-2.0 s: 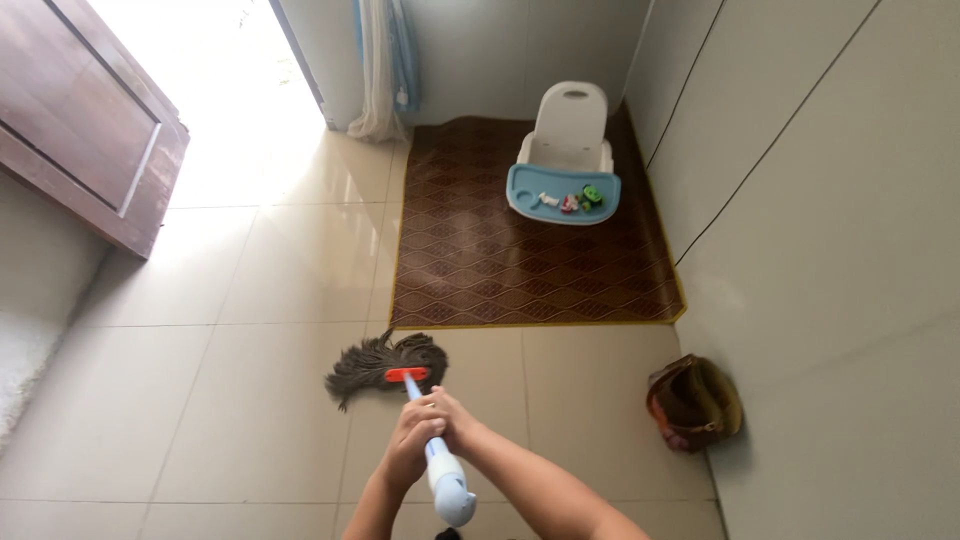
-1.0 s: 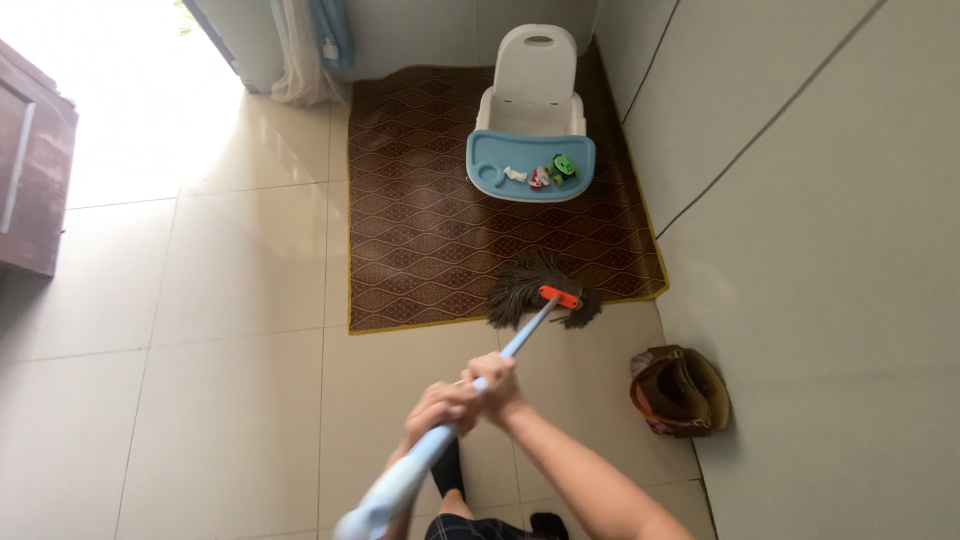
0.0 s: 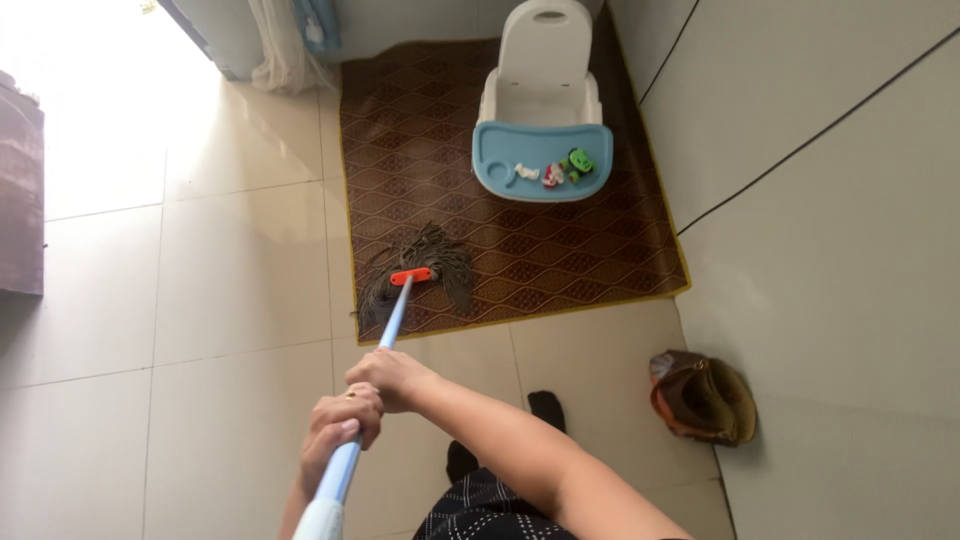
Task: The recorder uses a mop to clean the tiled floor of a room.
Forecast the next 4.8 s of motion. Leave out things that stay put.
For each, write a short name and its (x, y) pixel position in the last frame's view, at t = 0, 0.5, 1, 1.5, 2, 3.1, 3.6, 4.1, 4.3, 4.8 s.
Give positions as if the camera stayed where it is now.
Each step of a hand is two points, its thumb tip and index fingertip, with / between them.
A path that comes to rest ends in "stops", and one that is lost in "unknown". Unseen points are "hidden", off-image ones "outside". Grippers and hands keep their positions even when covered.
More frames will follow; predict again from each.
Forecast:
string mop with light blue handle: (396, 318) (549, 255) (615, 253) (399, 331) (287, 419) (551, 426) (525, 380) (460, 408) (472, 392) (605, 443)
left hand: (349, 431)/(359, 437) (539, 339)/(536, 352) (577, 336)/(579, 349) (330, 462)/(346, 464) outside outside outside (380, 527)/(396, 533) outside/(425, 538) outside
right hand: (360, 397)/(366, 392) (500, 329)/(515, 326) (560, 306)/(574, 314) (353, 409)/(372, 409) (252, 511)/(265, 501) (479, 507)/(494, 511) (470, 467)/(484, 467) (403, 452)/(416, 460) (424, 453)/(438, 456) (533, 483)/(547, 491)

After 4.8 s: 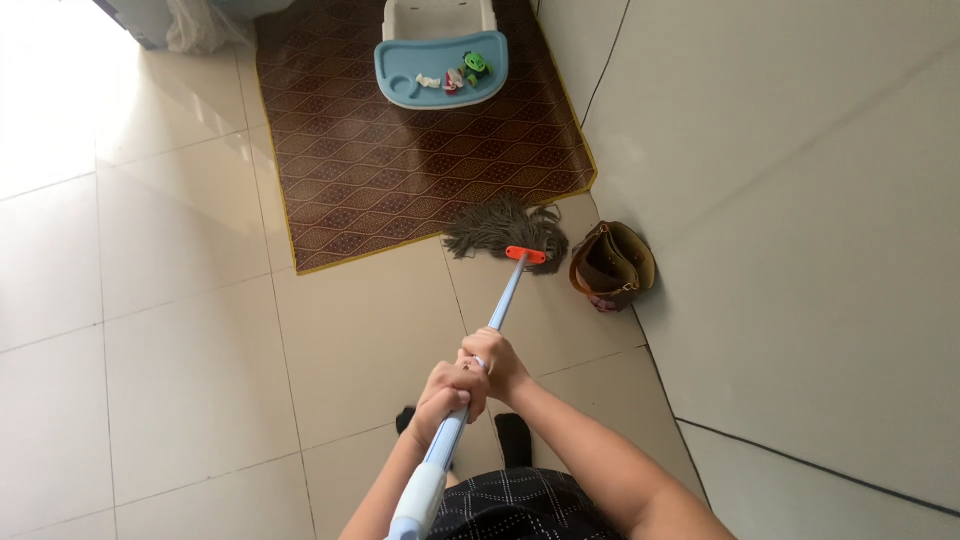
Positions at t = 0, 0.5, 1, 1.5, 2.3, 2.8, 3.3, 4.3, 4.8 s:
string mop with light blue handle: (507, 297) (353, 331) (140, 414) (262, 386) (494, 315) (457, 274) (471, 287) (399, 316) (214, 474)
left hand: (458, 402)/(464, 411) (267, 499)/(284, 499) (129, 533)/(150, 534) outside/(194, 539) (430, 464)/(451, 458) (440, 400)/(445, 403) (465, 399)/(469, 407) (365, 456)/(375, 454) outside
right hand: (456, 358)/(470, 363) (299, 432)/(317, 431) (163, 510)/(168, 493) (240, 486)/(246, 475) (440, 396)/(455, 400) (421, 354)/(436, 353) (440, 364)/(458, 362) (370, 389)/(386, 391) outside

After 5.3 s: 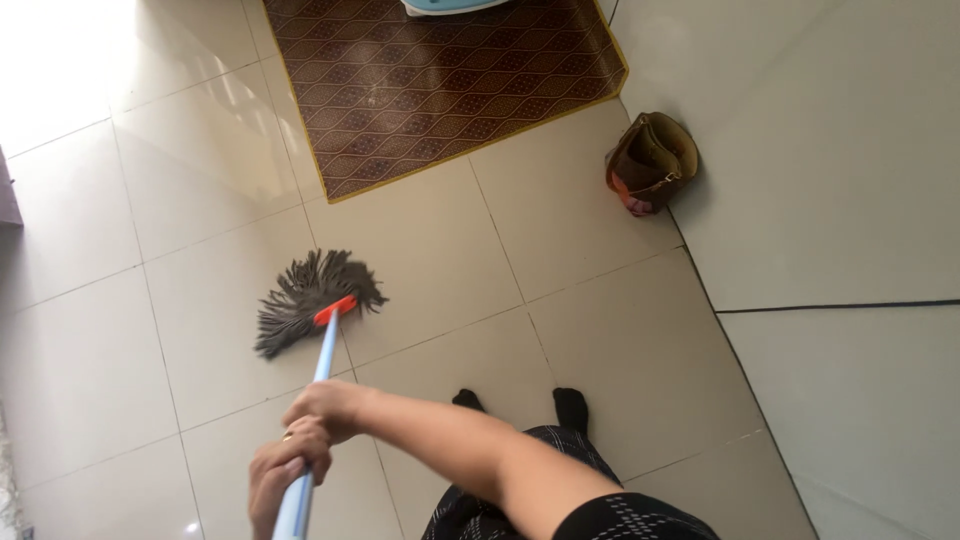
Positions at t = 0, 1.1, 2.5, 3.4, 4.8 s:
string mop with light blue handle: (327, 353) (589, 273) (397, 367) (397, 394) (383, 330)
left hand: (296, 468)/(315, 469) (556, 381)/(561, 389) (388, 535)/(397, 528) (325, 507)/(362, 516) (389, 453)/(404, 451)
right hand: (308, 442)/(315, 429) (538, 338)/(558, 336) (388, 450)/(398, 443) (357, 451)/(377, 448) (377, 400)/(394, 394)

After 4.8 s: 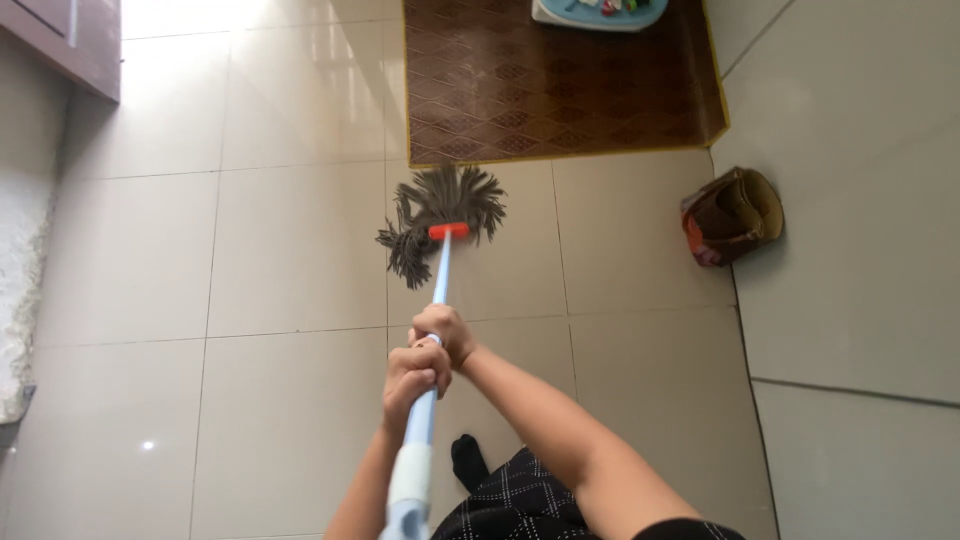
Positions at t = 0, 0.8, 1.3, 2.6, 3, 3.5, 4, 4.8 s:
string mop with light blue handle: (442, 274) (438, 294) (466, 260) (372, 291) (262, 310) (383, 340) (640, 369) (660, 407)
left hand: (428, 384)/(437, 391) (375, 362)/(399, 383) (428, 356)/(437, 368) (215, 384)/(244, 395) (177, 415)/(197, 422) (271, 449)/(291, 459) (519, 411)/(524, 425) (535, 506)/(526, 509)
right hand: (409, 344)/(426, 344) (388, 352)/(405, 346) (421, 330)/(434, 329) (274, 345)/(293, 351) (205, 389)/(223, 379) (322, 402)/(336, 399) (541, 375)/(550, 387) (527, 423)/(539, 435)

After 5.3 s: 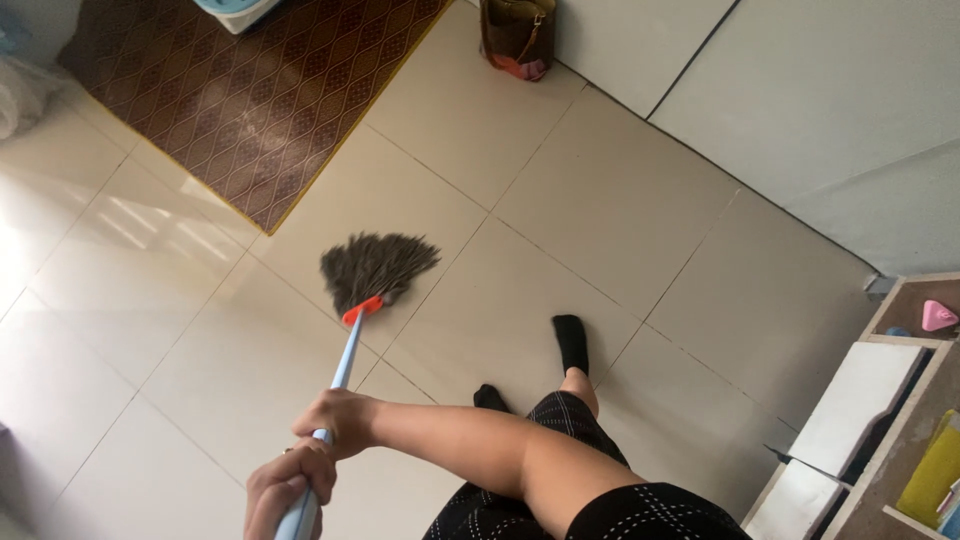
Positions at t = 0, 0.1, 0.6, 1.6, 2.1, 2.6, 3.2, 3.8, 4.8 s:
string mop with light blue handle: (348, 355) (340, 364) (462, 299) (640, 181) (635, 149) (629, 166) (630, 136) (629, 135) (402, 321)
left hand: (297, 478)/(314, 489) (285, 479)/(298, 494) (396, 428)/(415, 435) (573, 265)/(573, 278) (591, 253)/(585, 261) (575, 297)/(576, 314) (621, 241)/(616, 253) (603, 209)/(602, 231) (361, 363)/(372, 385)
right hand: (303, 445)/(323, 435) (298, 457)/(311, 448) (403, 385)/(415, 382) (557, 242)/(569, 247) (551, 229)/(565, 231) (552, 232)/(565, 237) (569, 222)/(583, 226) (556, 195)/(566, 201) (346, 371)/(340, 360)

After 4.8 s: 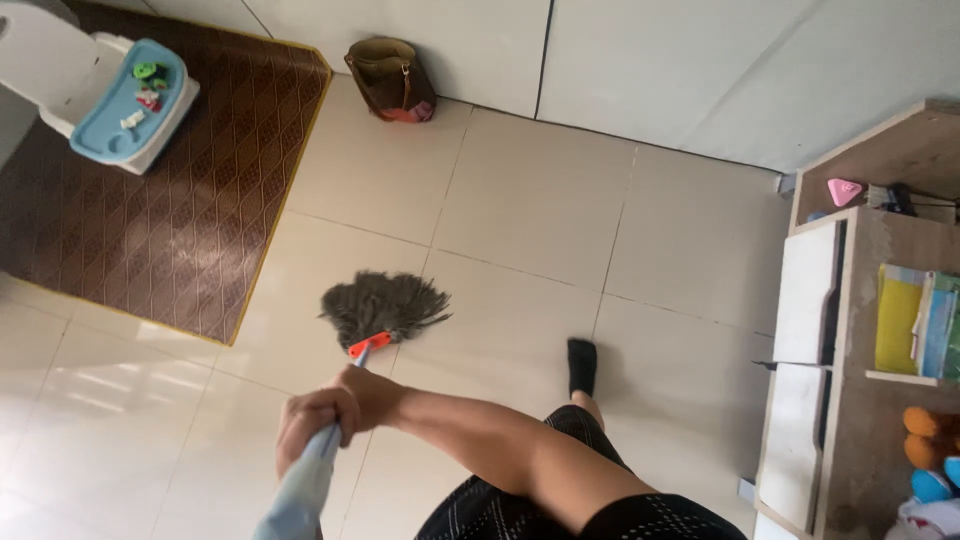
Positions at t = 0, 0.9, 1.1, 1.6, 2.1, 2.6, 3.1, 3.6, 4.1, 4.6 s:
string mop with light blue handle: (360, 361) (717, 305) (809, 318) (824, 295) (558, 246) (441, 204) (643, 126) (834, 104) (717, 66) (546, 47)
left hand: (326, 414)/(346, 432) (730, 405)/(715, 413) (803, 405)/(777, 412) (753, 351)/(739, 363) (468, 334)/(469, 336) (407, 269)/(419, 277) (658, 179)/(637, 197) (827, 152)/(807, 173) (683, 96)/(678, 87) (557, 100)/(551, 94)
right hand: (326, 432)/(316, 424) (636, 360)/(646, 358) (701, 361)/(716, 362) (693, 321)/(708, 324) (460, 303)/(474, 302) (393, 274)/(399, 274) (579, 200)/(589, 202) (731, 177)/(743, 181) (604, 141)/(620, 148) (486, 133)/(497, 134)

